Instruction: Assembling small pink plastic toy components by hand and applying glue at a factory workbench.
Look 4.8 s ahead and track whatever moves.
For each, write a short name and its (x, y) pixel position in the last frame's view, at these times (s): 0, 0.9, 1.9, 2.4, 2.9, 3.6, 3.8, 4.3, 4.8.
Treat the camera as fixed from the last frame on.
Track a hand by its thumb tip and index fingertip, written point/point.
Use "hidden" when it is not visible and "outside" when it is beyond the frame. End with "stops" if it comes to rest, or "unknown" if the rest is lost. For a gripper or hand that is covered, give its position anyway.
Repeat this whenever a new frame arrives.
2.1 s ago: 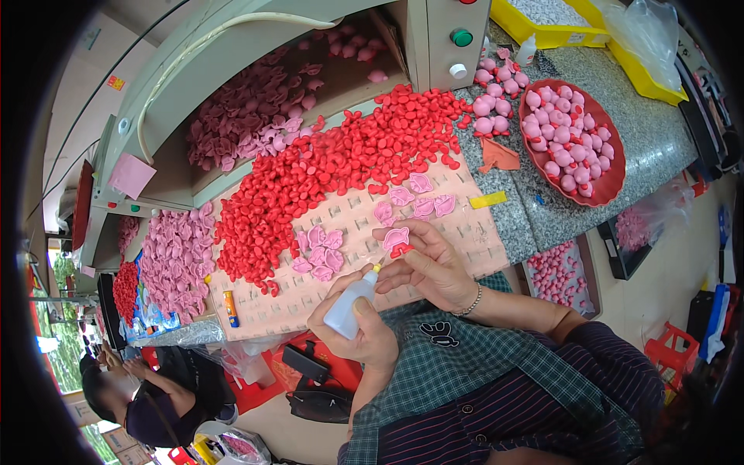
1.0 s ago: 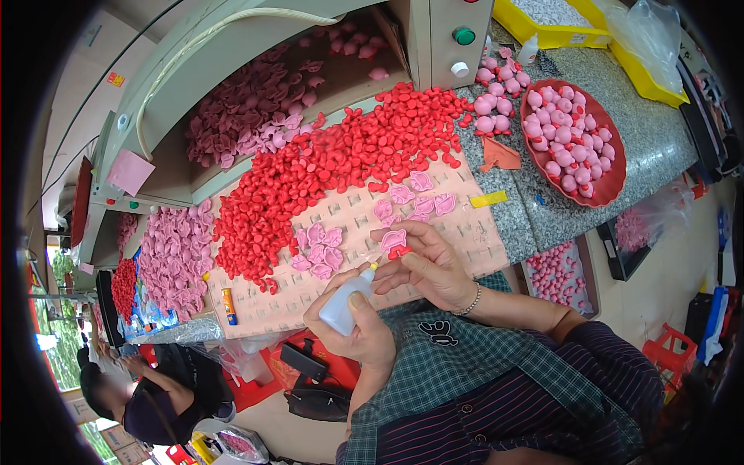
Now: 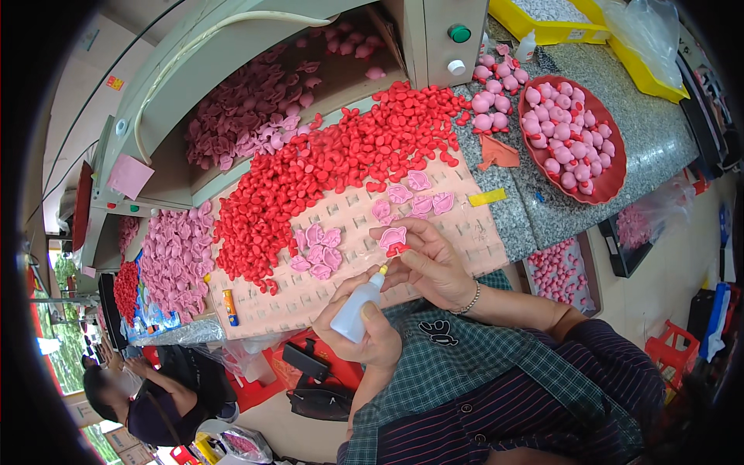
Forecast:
white glue bottle with yellow nozzle: (357, 309) (363, 312) (327, 274) (347, 243) (347, 224) stops
pink toy shell with red feet: (393, 241) (392, 241) (408, 242) (427, 249) (421, 247) (407, 260) (404, 264) (394, 272) (389, 271)
pink toy half shell: (299, 264) (299, 264) (299, 264) (299, 264) (299, 264) (293, 258) (291, 260) (293, 286) (293, 286)
left hand: (368, 299)/(344, 299) (378, 300)/(350, 302) (324, 280)/(320, 263) (364, 231)/(338, 224) (354, 253)/(311, 244) (296, 266)/(287, 260) (290, 267)/(285, 264) (285, 294)/(282, 290) (269, 294)/(266, 283)
right hand: (407, 251)/(394, 219) (406, 253)/(393, 221) (419, 255)/(407, 224) (440, 260)/(422, 227) (439, 253)/(418, 224) unknown

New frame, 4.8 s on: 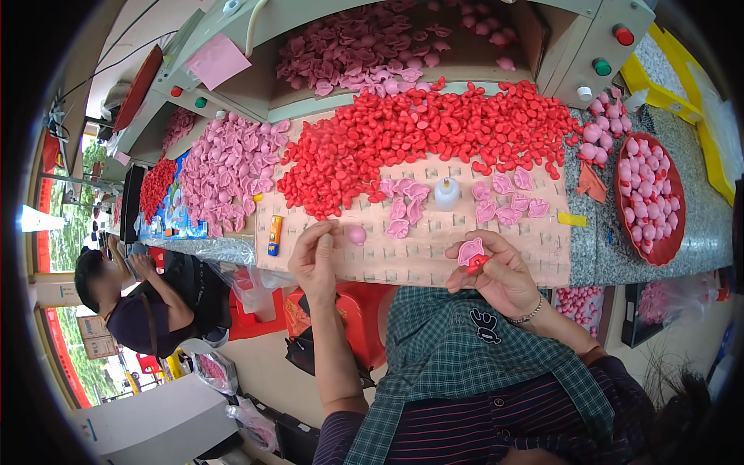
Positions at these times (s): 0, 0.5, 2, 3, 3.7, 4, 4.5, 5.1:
pink toy shell with red feet: (472, 253) (467, 253) (453, 266) (456, 268) (454, 256) (456, 256) (455, 258) (467, 262)
pink toy half shell: (357, 235) (355, 234) (415, 264) (453, 268) (446, 252) (448, 250) (456, 253) (466, 257)
left hand: (328, 235)/(328, 222) (347, 236)/(336, 218) (422, 275)/(420, 248) (452, 283)/(470, 254) (452, 258)/(459, 237) (455, 255)/(463, 239) (453, 251)/(466, 232) (454, 270)/(447, 252)
right hand: (488, 261)/(471, 232) (485, 262)/(465, 234) (472, 273)/(446, 251) (468, 265)/(450, 252) (467, 257)/(450, 241) (468, 257)/(453, 241) (469, 253)/(451, 232) (478, 270)/(464, 244)

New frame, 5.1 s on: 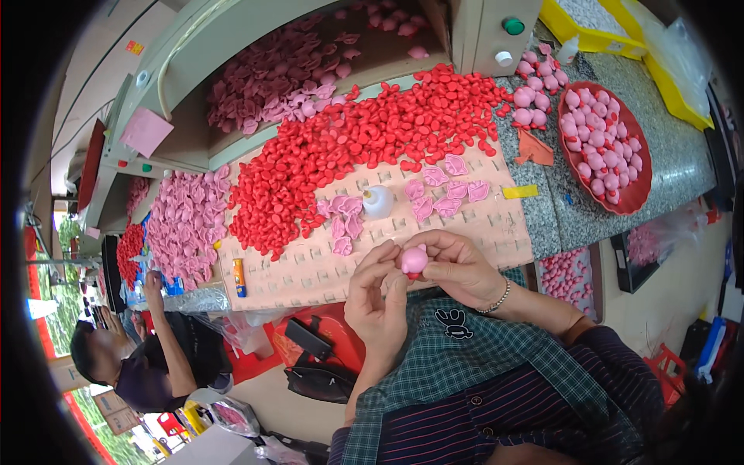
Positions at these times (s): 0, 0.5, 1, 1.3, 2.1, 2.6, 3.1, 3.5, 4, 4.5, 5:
pink toy shell with red feet: (414, 264) (409, 277) (409, 280) (411, 276) (409, 277) (410, 275) (408, 269) (409, 263) (406, 263) (409, 260) (396, 264)
pink toy half shell: (414, 258) (408, 276) (408, 279) (410, 275) (409, 276) (409, 274) (407, 268) (408, 259) (405, 258) (408, 256) (394, 259)
left hand: (402, 275)/(390, 259) (400, 286)/(391, 281) (399, 289)/(390, 283) (402, 289)/(391, 279) (404, 290)/(391, 281) (400, 285)/(391, 276) (392, 273)/(392, 271) (391, 260)/(392, 255) (387, 259)/(391, 256) (386, 255)/(392, 256) (367, 258)/(380, 264)
right hand: (427, 269)/(408, 246) (418, 292)/(403, 259) (425, 285)/(409, 266) (426, 277)/(412, 266) (422, 278)/(408, 270) (417, 275)/(408, 270) (419, 267)/(407, 264) (422, 251)/(413, 250) (423, 245)/(413, 255) (423, 243)/(411, 251) (407, 246)/(399, 254)

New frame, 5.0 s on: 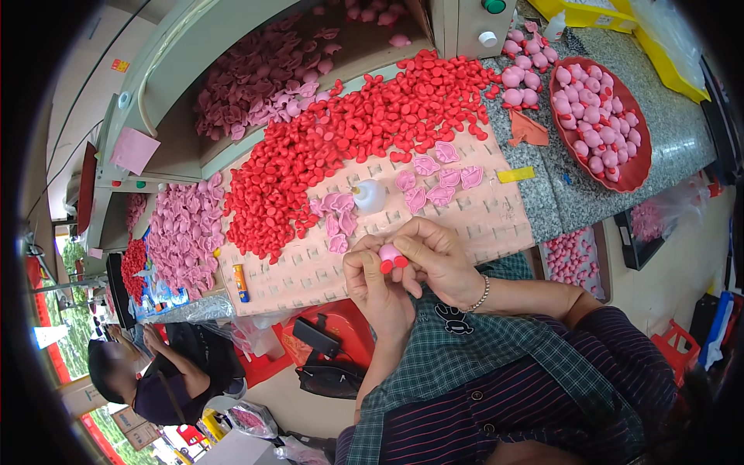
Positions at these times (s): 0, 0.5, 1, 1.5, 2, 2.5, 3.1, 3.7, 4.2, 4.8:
pink toy shell with red feet: (392, 258) (380, 264) (382, 266) (386, 259) (390, 263) (417, 240) (418, 238) (414, 240) (402, 245) (380, 251)
pink toy half shell: (389, 253) (383, 260) (385, 262) (395, 257) (405, 252) (415, 246) (418, 244) (415, 246) (404, 248) (384, 254)
left hand: (362, 255)/(376, 260) (354, 254)/(369, 259) (360, 253)/(373, 255) (399, 265)/(392, 249) (404, 261)/(394, 258) (410, 264)/(386, 242) (415, 254)/(404, 247) (415, 253)/(401, 250) (397, 256)/(388, 251) (371, 263)/(371, 260)
right hand: (402, 239)/(394, 248) (391, 271)/(379, 246) (393, 273)/(387, 249) (403, 266)/(399, 240) (404, 271)/(400, 248) (428, 252)/(407, 233) (429, 249)/(406, 231) (428, 250)/(407, 234) (403, 259)/(398, 230) (385, 261)/(383, 234)

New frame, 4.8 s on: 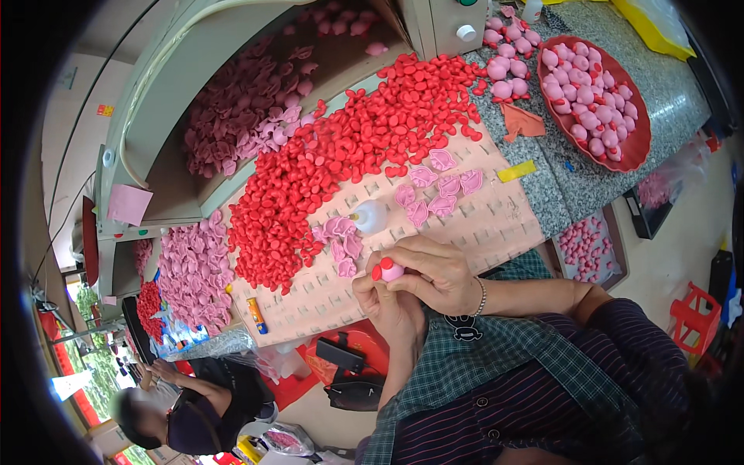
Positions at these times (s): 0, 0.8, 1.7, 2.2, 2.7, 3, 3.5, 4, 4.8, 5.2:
pink toy shell with red feet: (388, 271) (395, 262) (406, 253) (411, 258) (408, 262) (397, 272) (393, 274) (394, 267) stops
pink toy half shell: (393, 273) (399, 265) (408, 259) (412, 263) (411, 267) (402, 273) (399, 274) (400, 268) stops
left hand: (381, 284)/(381, 280) (389, 279)/(383, 275) (410, 270)/(394, 267) (416, 274)/(399, 270) (410, 279)/(397, 276) (396, 285)/(385, 281) (387, 284)/(382, 277) (387, 278)/(384, 272) (385, 271)/(378, 248) (386, 271)/(390, 265)
right hand: (395, 281)/(388, 255) (403, 278)/(395, 249) (416, 266)/(397, 247) (420, 268)/(400, 254) (417, 277)/(396, 254) (401, 288)/(383, 260) (402, 284)/(384, 259) (403, 276)/(390, 251) (407, 272)/(395, 247) (409, 274)/(407, 251)

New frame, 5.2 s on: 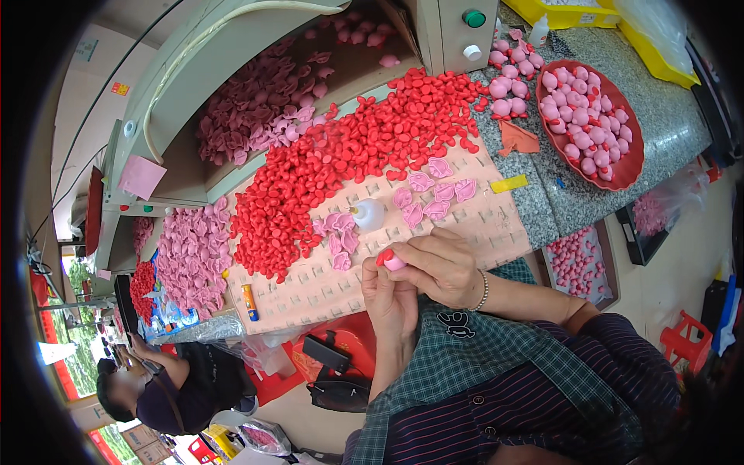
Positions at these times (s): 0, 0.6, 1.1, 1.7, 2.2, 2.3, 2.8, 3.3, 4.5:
pink toy shell with red feet: (391, 259) (396, 260) (413, 249) (413, 246) (405, 253) (404, 253) (399, 253) (393, 262) (407, 260)
pink toy half shell: (394, 263) (399, 264) (414, 254) (415, 251) (407, 257) (407, 257) (401, 257) (399, 262) (411, 257)
left hand: (380, 266)/(384, 262) (387, 270)/(387, 266) (418, 264)/(398, 257) (422, 261)/(402, 257) (406, 269)/(392, 261) (406, 270)/(393, 263) (396, 269)/(387, 258) (380, 270)/(389, 248) (416, 274)/(370, 247)
right hand: (401, 270)/(401, 248) (402, 273)/(402, 252) (424, 258)/(416, 240) (422, 250)/(414, 238) (411, 263)/(410, 245) (410, 262)/(409, 243) (405, 265)/(405, 245) (401, 271)/(396, 249) (415, 275)/(405, 240)

